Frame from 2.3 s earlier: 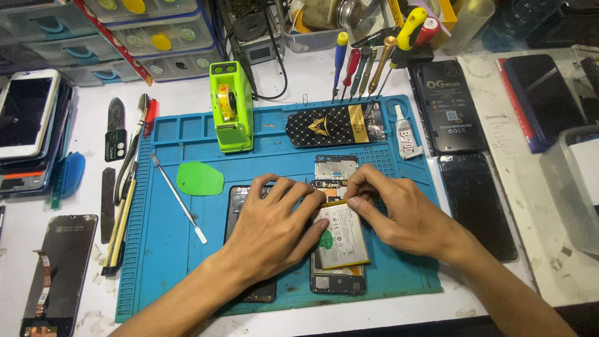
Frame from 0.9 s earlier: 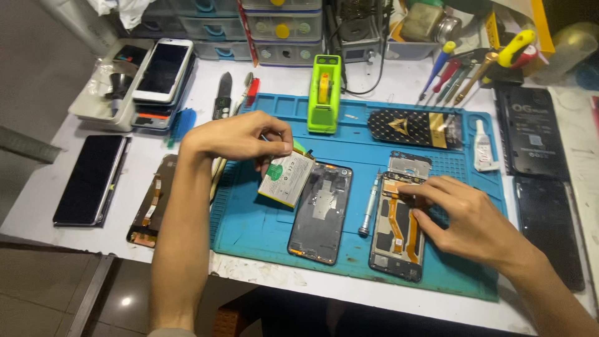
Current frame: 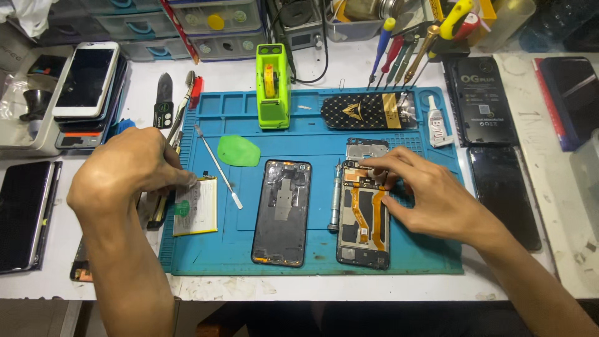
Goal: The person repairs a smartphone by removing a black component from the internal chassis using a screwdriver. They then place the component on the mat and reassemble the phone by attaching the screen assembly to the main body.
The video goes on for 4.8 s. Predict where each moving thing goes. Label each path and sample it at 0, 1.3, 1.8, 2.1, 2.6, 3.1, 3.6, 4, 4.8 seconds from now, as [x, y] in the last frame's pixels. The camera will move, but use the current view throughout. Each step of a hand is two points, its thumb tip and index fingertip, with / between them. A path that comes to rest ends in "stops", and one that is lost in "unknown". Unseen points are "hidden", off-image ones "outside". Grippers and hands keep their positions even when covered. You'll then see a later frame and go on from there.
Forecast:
silver precision screwdriver: [336, 198] [336, 198] [336, 198] [336, 198] [336, 198] [336, 198] [336, 198] [336, 198] [326, 182]
left hand: [192, 183]/[180, 179] [368, 214]/[371, 196] [368, 210]/[372, 195] [365, 210]/[371, 195] [364, 207]/[370, 194] [366, 210]/[370, 195] [364, 206]/[369, 193] [363, 212]/[365, 199] [332, 186]/[314, 195]
right hand: [384, 200]/[362, 167] [387, 188]/[363, 147] [388, 184]/[361, 147] [388, 197]/[378, 147] [387, 193]/[374, 148] [389, 193]/[373, 152] [382, 188]/[379, 186] [384, 185]/[378, 193] [390, 178]/[391, 195]

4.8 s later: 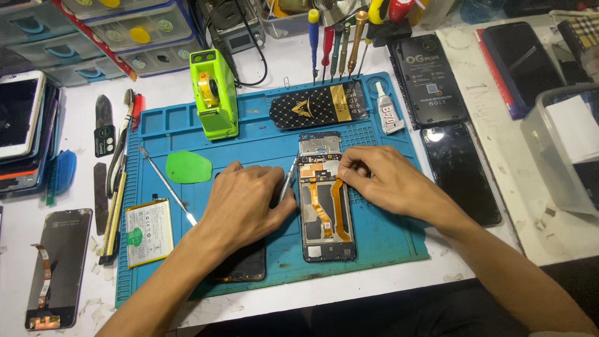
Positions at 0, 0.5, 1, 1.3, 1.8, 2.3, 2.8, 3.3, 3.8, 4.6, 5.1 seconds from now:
silver precision screwdriver: [286, 183] [303, 172] [324, 229] [320, 224] [307, 225] hidden hidden hidden hidden hidden hidden
left hand: [289, 187]/[272, 200] [297, 183]/[295, 176] [322, 226]/[309, 226] [318, 222]/[304, 221] [322, 231]/[322, 231] [365, 232]/[355, 239] [352, 234]/[375, 218] [349, 238]/[371, 229] [342, 240]/[364, 231] [345, 239]/[359, 231] [346, 226]/[355, 227]
right hand: [345, 171]/[349, 188] [341, 171]/[340, 175] [346, 213]/[342, 214] [354, 256]/[355, 233] [350, 256]/[356, 234] [362, 243]/[361, 228] [358, 244]/[361, 234] [363, 244]/[362, 233] [367, 245]/[341, 235] [363, 245]/[345, 236] [363, 240]/[356, 228]

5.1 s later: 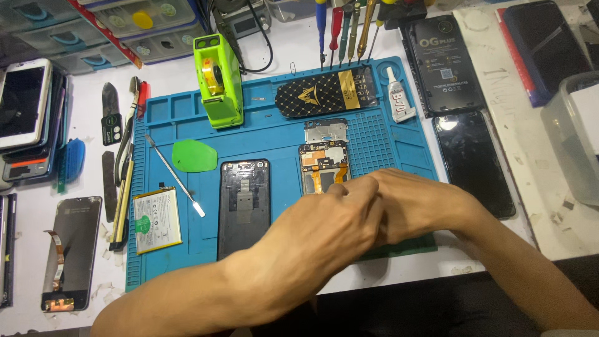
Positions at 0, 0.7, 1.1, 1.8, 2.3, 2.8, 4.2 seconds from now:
left hand: [351, 215]/[361, 216] [348, 217]/[352, 234] [357, 218]/[363, 214] [342, 216]/[349, 234] [352, 222]/[361, 212] [350, 222]/[361, 215] [345, 217]/[357, 225]
right hand: [369, 230]/[362, 218] [356, 234]/[365, 224] [359, 232]/[367, 223] [366, 229]/[365, 222] [360, 238]/[371, 222] [358, 244]/[355, 226] [364, 223]/[371, 218]

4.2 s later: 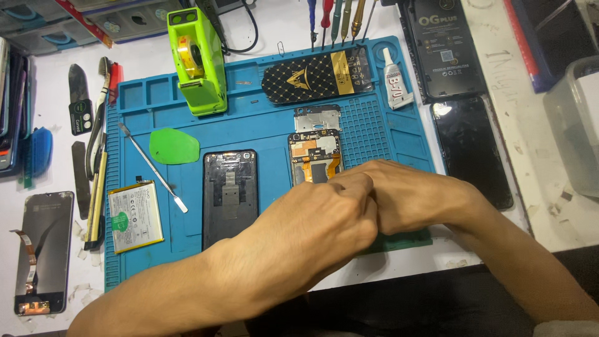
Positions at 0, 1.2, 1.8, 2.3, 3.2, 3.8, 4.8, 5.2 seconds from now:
left hand: [338, 212]/[350, 221] [338, 226]/[346, 241] [345, 224]/[360, 219] [337, 210]/[350, 213] [341, 225]/[360, 219] [352, 218]/[354, 217] [347, 214]/[360, 208] [352, 231]/[360, 223]
right hand: [358, 217]/[366, 212] [377, 215]/[356, 217] [367, 225]/[352, 220] [384, 214]/[360, 212] [381, 217]/[338, 217] [364, 223]/[362, 215] [383, 213]/[358, 215] [357, 232]/[353, 221]

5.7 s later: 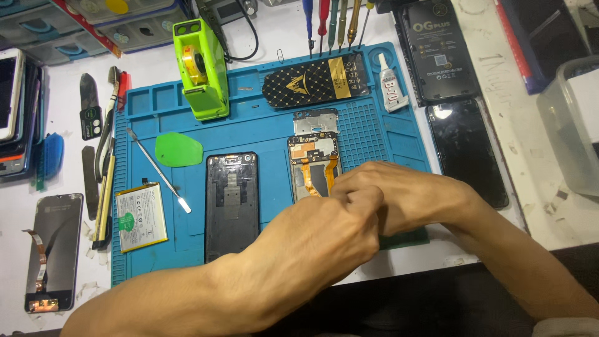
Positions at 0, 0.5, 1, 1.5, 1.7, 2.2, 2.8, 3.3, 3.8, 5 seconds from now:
left hand: [328, 216]/[343, 220] [349, 220]/[344, 230] [351, 227]/[358, 217] [346, 217]/[344, 230] [341, 216]/[341, 239] [348, 226]/[352, 223] [334, 224]/[337, 244] [335, 217]/[342, 228] [273, 241]/[282, 241] [302, 228]/[312, 235]
right hand: [351, 229]/[366, 219] [354, 223]/[366, 218] [357, 232]/[366, 222] [354, 226]/[362, 220] [351, 234]/[361, 222] [361, 222]/[370, 215] [362, 225]/[373, 216] [376, 218]/[366, 221] [350, 247]/[354, 226] [351, 244]/[360, 222]

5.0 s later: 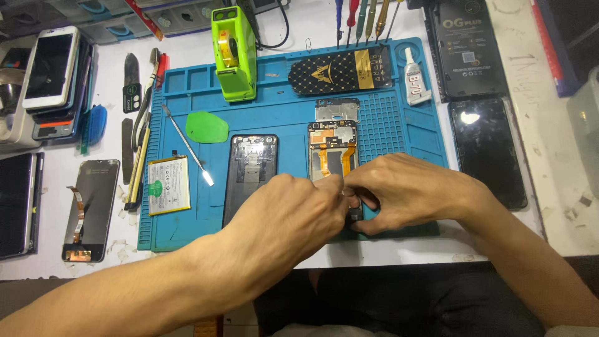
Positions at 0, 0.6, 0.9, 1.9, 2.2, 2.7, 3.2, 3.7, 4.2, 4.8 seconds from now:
silver precision screwdriver: hidden hidden hidden hidden hidden [314, 163] [300, 172] [307, 178] [285, 192] [301, 182]
left hand: [316, 206]/[325, 214] [316, 208]/[326, 213] [311, 202]/[316, 223] [314, 203]/[312, 219] [321, 211]/[331, 210] [314, 163]/[286, 158] [303, 177]/[287, 165] [309, 183]/[294, 172] [289, 198]/[282, 186] [300, 188]/[292, 182]
right hand: [362, 226]/[373, 207] [363, 228]/[366, 214] [360, 229]/[368, 209] [360, 231]/[366, 211] [362, 230]/[371, 210] [341, 204]/[348, 184] [337, 186]/[342, 180] [333, 183]/[340, 181] [332, 207]/[341, 183] [349, 230]/[354, 195]

